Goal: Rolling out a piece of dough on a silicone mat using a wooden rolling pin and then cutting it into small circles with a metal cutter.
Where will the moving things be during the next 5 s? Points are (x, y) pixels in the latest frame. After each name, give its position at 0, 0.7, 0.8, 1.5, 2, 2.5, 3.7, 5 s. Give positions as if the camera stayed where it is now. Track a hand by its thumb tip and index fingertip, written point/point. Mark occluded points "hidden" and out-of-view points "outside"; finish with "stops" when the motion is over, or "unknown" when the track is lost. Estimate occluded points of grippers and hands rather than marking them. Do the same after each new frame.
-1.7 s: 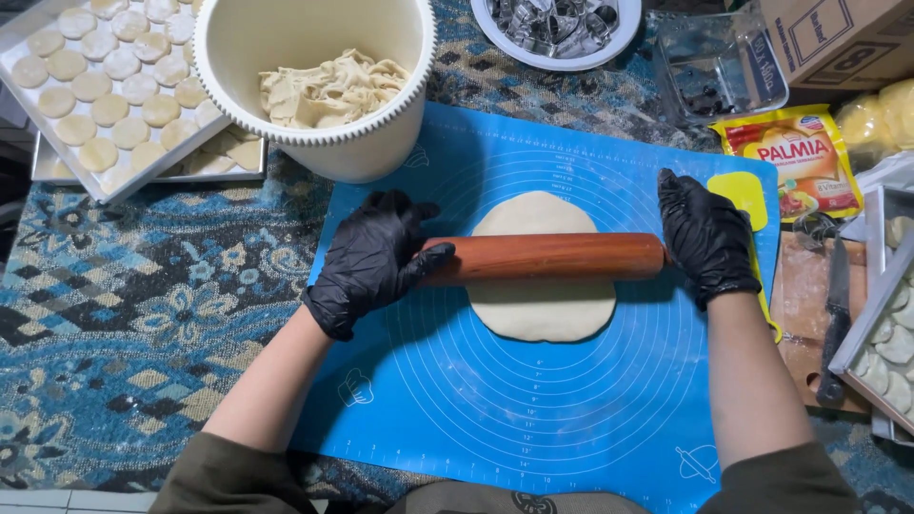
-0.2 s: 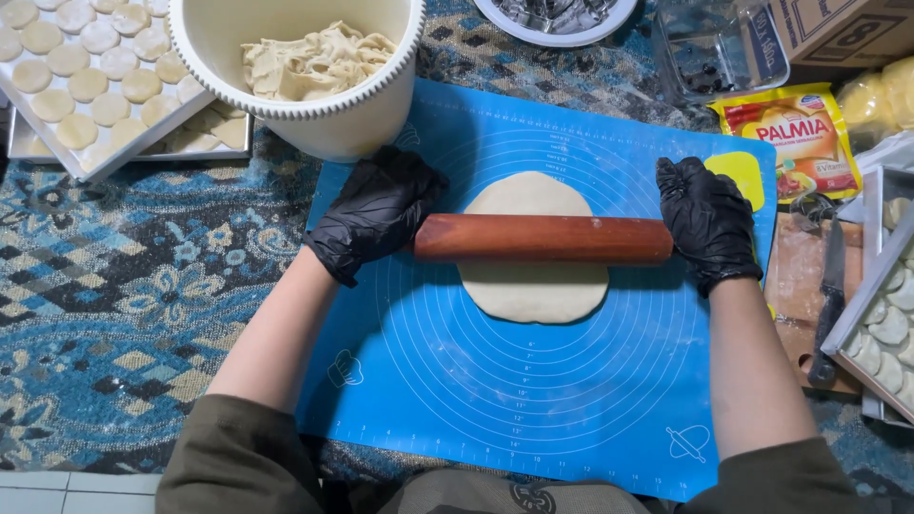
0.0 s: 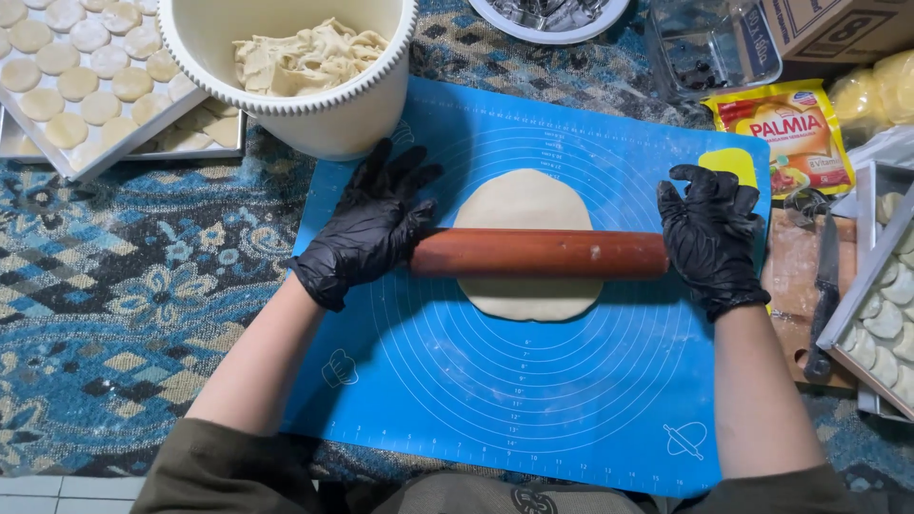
wooden rolling pin: (540, 254) (541, 244) (540, 233) (548, 289) (541, 228) (540, 264) (541, 239) (538, 241)
left hand: (431, 211)/(442, 171) (441, 200)/(446, 143) (443, 175)/(455, 127) (441, 294)/(454, 220) (448, 157)/(459, 108) (422, 207)/(442, 170) (425, 174)/(430, 133) (437, 197)/(431, 156)
right hand: (665, 191)/(676, 176) (664, 178)/(712, 131) (658, 156)/(712, 116) (664, 251)/(695, 195) (661, 146)/(708, 116) (669, 219)/(685, 176) (662, 163)/(690, 122) (650, 148)/(676, 106)

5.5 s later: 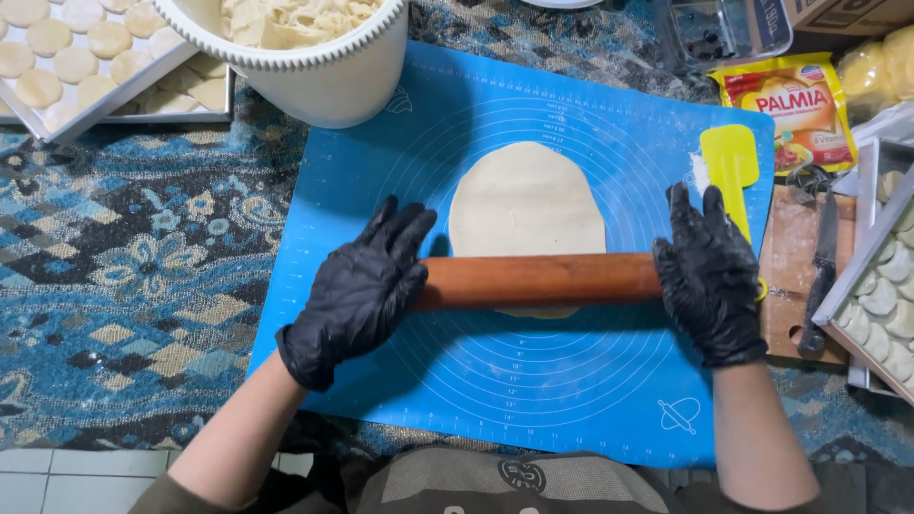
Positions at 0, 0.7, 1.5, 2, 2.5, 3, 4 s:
wooden rolling pin: (540, 280) (537, 209) (538, 254) (535, 296) (538, 333) (553, 246) (588, 210)
left hand: (425, 268)/(433, 215) (440, 145)/(446, 118) (431, 215)/(439, 164) (437, 310)/(434, 250) (418, 349)/(436, 302) (451, 266)/(458, 209) (462, 196)/(435, 124)
right hand: (662, 240)/(680, 185) (653, 124)/(674, 128) (649, 214)/(665, 219) (630, 292)/(658, 286) (617, 353)/(662, 317) (629, 283)/(651, 227) (643, 299)/(683, 245)

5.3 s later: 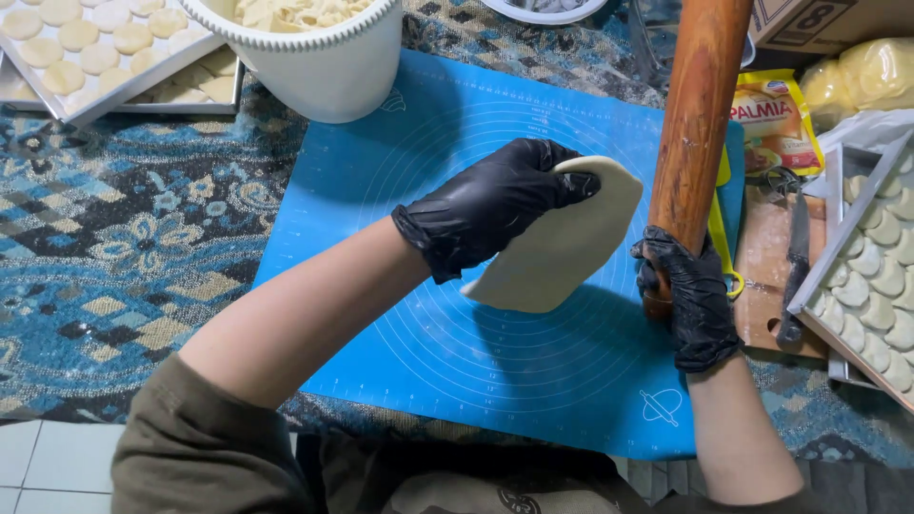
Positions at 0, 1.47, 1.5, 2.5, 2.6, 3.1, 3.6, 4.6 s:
wooden rolling pin: (700, 114) (502, 206) (503, 208) (500, 249) (498, 270) (503, 207) (498, 254) (503, 188)
flat round piece of dough: (560, 240) (504, 216) stops
left hand: (599, 184)/(591, 186) (408, 158)/(414, 140) (407, 154)/(414, 139) (396, 222)/(424, 174) (396, 273)/(416, 213) (396, 112)/(422, 100) (397, 241)/(402, 204) (403, 131)/(397, 126)
right hand: (667, 237)/(658, 224) (596, 180)/(596, 149) (605, 160)/(602, 138) (606, 246)/(622, 203) (606, 275)/(614, 248) (626, 189)/(624, 154) (610, 237)/(631, 241) (635, 116)/(680, 90)

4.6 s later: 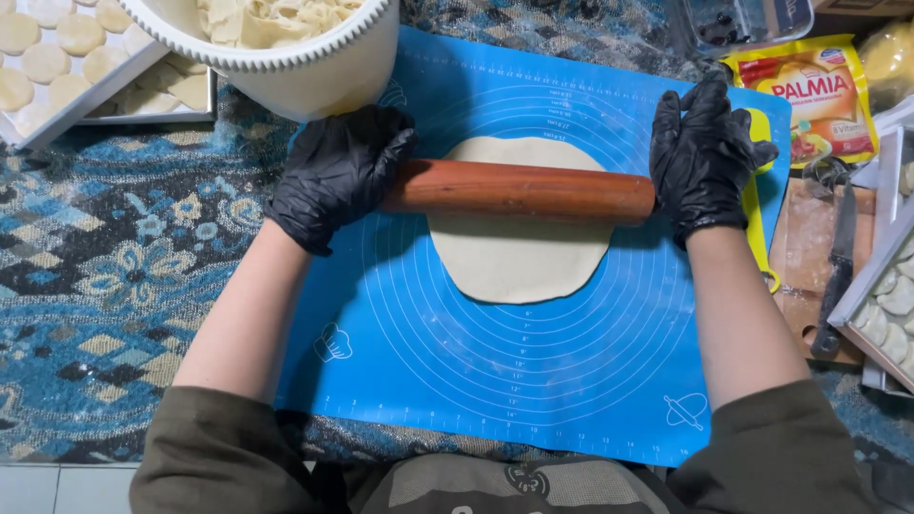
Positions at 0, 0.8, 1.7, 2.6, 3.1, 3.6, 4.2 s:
wooden rolling pin: (520, 191) (517, 261) (511, 328) (729, 122) (749, 128) (748, 118) (782, 120)
flat round piece of dough: (520, 220) (520, 220) (520, 220) (522, 228) (527, 209) (531, 204) (641, 237)
left hand: (407, 141)/(398, 130) (423, 293)/(399, 221) (386, 348)/(374, 315) (524, 306)/(533, 270) (561, 274)/(539, 229) (580, 230)/(570, 215) (711, 184)/(670, 154)
right hand: (669, 100)/(722, 68) (625, 254)/(640, 215) (628, 318)/(686, 280) (672, 268)/(677, 249) (667, 255)/(674, 245) (667, 257)/(672, 251) (700, 274)/(700, 273)

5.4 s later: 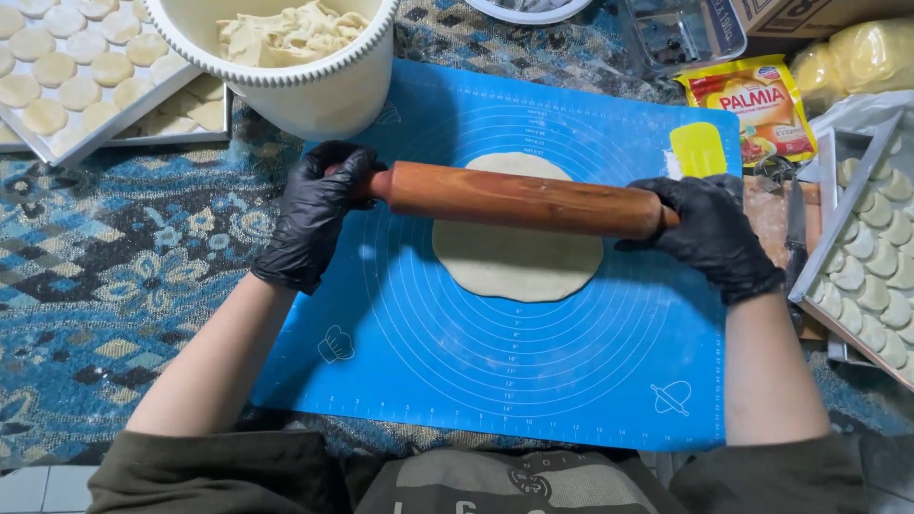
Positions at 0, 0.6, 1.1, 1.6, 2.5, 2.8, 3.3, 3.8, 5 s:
wooden rolling pin: (523, 200) (515, 184) (524, 201) (514, 204) (516, 268) (517, 236) (506, 228) (517, 296) (525, 309)
left hand: (369, 155)/(376, 158) (435, 133)/(434, 123) (441, 188)/(435, 173) (432, 175)/(414, 187) (412, 284)/(422, 234) (417, 223)/(420, 204) (429, 149)/(429, 147) (405, 282)/(395, 210) (420, 329)/(432, 278)
right hand: (630, 239)/(631, 188) (635, 113)/(658, 91) (630, 147)/(639, 128) (635, 147)/(651, 135) (638, 268)/(658, 253) (626, 205)/(643, 179) (618, 166)/(638, 151) (637, 272)/(639, 231) (644, 290)/(642, 283)

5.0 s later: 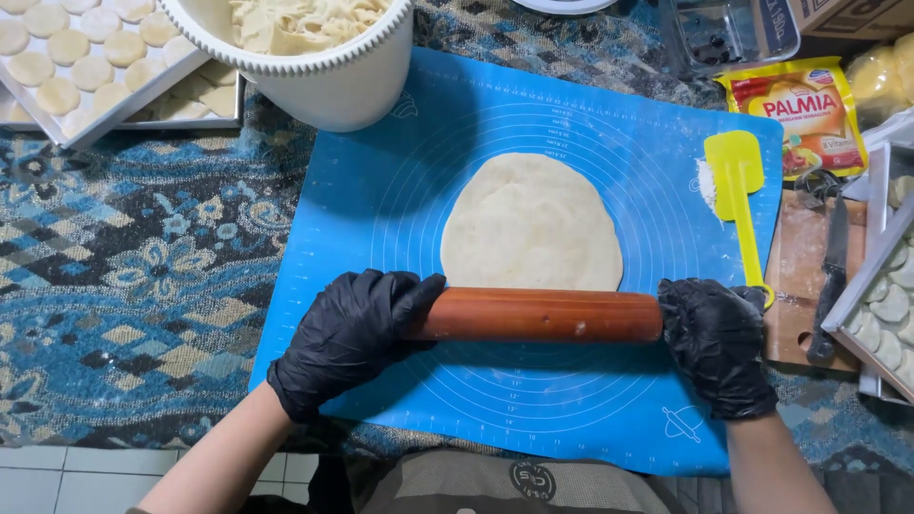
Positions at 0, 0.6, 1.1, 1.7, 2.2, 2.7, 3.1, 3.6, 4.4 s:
wooden rolling pin: (536, 316) (529, 224) (530, 214) (534, 245) (555, 236) (546, 224) (544, 215) (542, 219) (542, 249)
left hand: (425, 331)/(440, 280) (443, 193)/(446, 182) (438, 178)/(449, 155) (429, 205)/(439, 174) (443, 217)/(410, 224) (438, 159)/(421, 185) (441, 144)/(421, 166) (435, 142)/(414, 174) (449, 193)/(448, 159)
right hand: (663, 302)/(662, 295) (648, 174)/(663, 215) (636, 148)/(655, 166) (653, 189)/(670, 193) (685, 210)/(682, 166) (665, 158)/(670, 142) (666, 160)/(669, 135) (660, 160)/(667, 160) (655, 211)/(670, 185)

